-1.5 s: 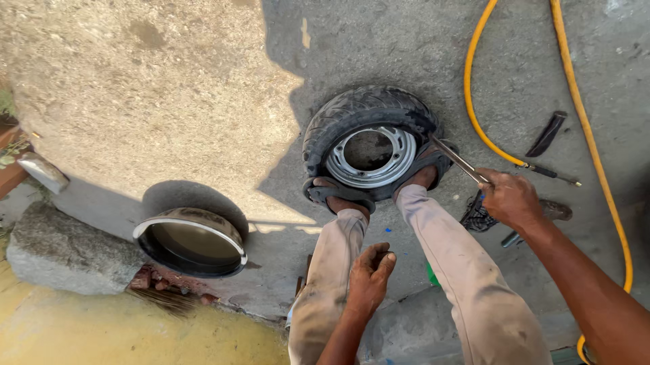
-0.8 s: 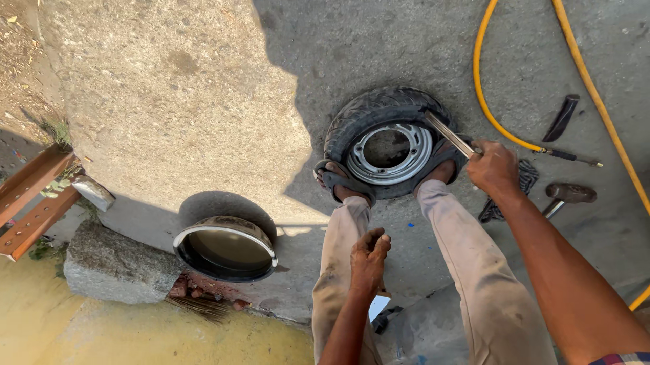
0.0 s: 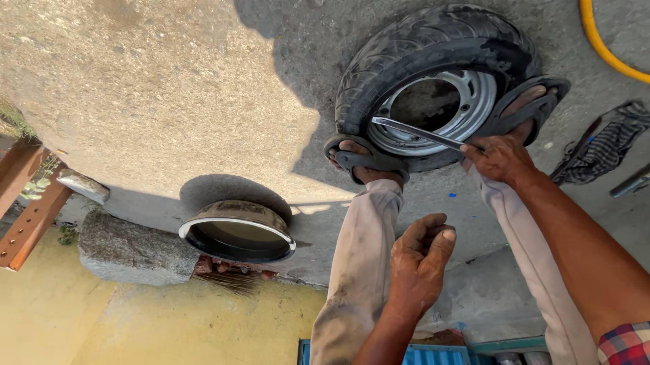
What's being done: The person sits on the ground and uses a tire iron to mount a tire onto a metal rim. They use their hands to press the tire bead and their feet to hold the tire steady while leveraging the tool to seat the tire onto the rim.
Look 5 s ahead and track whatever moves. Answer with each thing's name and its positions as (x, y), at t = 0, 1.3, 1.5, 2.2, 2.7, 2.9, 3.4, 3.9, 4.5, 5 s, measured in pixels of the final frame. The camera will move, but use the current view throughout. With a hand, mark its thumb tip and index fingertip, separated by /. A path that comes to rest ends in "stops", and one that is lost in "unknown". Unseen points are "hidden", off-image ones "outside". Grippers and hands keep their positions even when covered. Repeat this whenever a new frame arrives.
steel tire iron: (432, 137) (337, 177) (312, 175) (345, 163) (418, 148) (413, 144) (414, 162) (399, 173) (342, 126) (338, 151)
left hand: (450, 233)/(444, 219) (274, 218)/(268, 207) (234, 222)/(232, 214) (257, 216)/(258, 208) (320, 189)/(322, 179) (331, 183)/(333, 175) (345, 181)/(348, 175) (349, 177)/(353, 170) (305, 195)/(305, 185) (339, 182)/(303, 168)
right hand: (461, 147)/(470, 151) (316, 193)/(312, 200) (291, 189)/(287, 192) (343, 213)/(346, 218) (432, 165)/(444, 181) (429, 156)/(439, 170) (431, 178)/(428, 183) (405, 188)/(395, 195) (311, 109)/(310, 107) (421, 193)/(408, 196)

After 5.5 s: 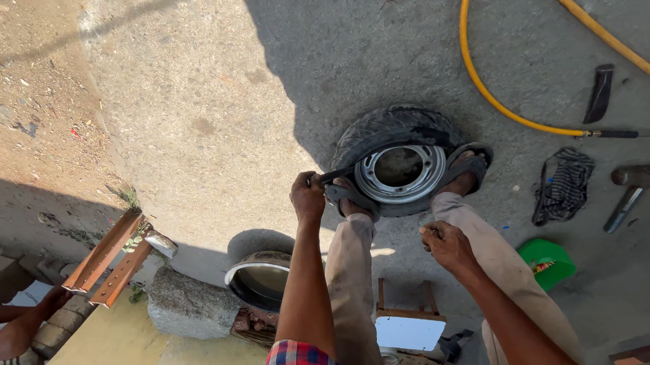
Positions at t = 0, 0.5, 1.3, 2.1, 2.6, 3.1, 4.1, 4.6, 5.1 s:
steel tire iron: (330, 176) (319, 168) (388, 219) (375, 187) (375, 202) (367, 202) (314, 171) (311, 141) (317, 144)
left hand: (314, 175)/(315, 175) (302, 153)/(301, 155) (367, 226)/(367, 223) (363, 170)/(362, 176) (361, 173)/(357, 178) (358, 173)/(361, 178) (297, 161)/(299, 155) (293, 124)/(295, 127) (297, 122)/(302, 124)
right hand: (422, 225)/(424, 229) (414, 206)/(408, 215) (394, 239)/(398, 251) (385, 198)/(394, 212) (393, 214)/(390, 223) (373, 203)/(364, 211) (307, 158)/(298, 168) (418, 207)/(413, 214) (413, 209)/(412, 219)

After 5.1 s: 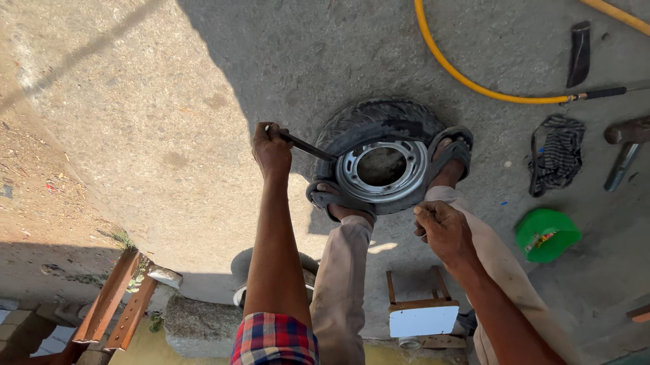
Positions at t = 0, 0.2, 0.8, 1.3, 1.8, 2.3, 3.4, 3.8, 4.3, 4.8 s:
steel tire iron: (302, 145) (309, 140) (342, 120) (397, 190) (387, 180) (387, 178) (408, 169) (436, 142) (424, 117) (416, 105)
left hand: (275, 123)/(282, 125) (283, 115)/(288, 119) (356, 107)/(356, 104) (404, 240)/(401, 228) (377, 216)/(380, 221) (381, 211)/(384, 217) (413, 177)/(417, 182) (438, 121)/(454, 107) (413, 112)/(438, 120) (269, 215)/(278, 213)
right hand: (416, 208)/(416, 217) (416, 219)/(416, 228) (414, 201)/(411, 214) (398, 171)/(395, 175) (388, 164)/(385, 167) (389, 157)/(387, 161) (398, 169)/(397, 151) (423, 129)/(425, 135) (439, 121)/(432, 105) (439, 93)/(435, 85)

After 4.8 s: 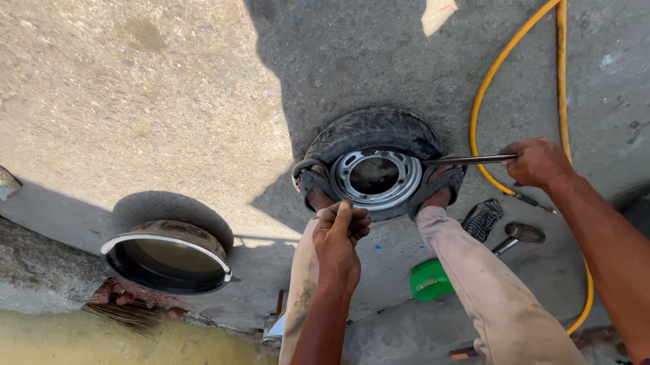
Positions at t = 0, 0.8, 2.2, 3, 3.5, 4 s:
steel tire iron: (477, 159) (489, 150) (395, 194) (404, 209) (397, 226) (423, 230)
left hand: (341, 205)/(349, 206) (385, 202)/(392, 204) (403, 179)/(402, 185) (404, 200)/(404, 206) (398, 214)/(405, 212) (421, 207)/(432, 210)
right hand: (508, 163)/(503, 154) (525, 137)/(520, 136) (376, 228)/(377, 231) (389, 241)/(407, 218) (388, 248)/(392, 224) (416, 252)/(410, 224)

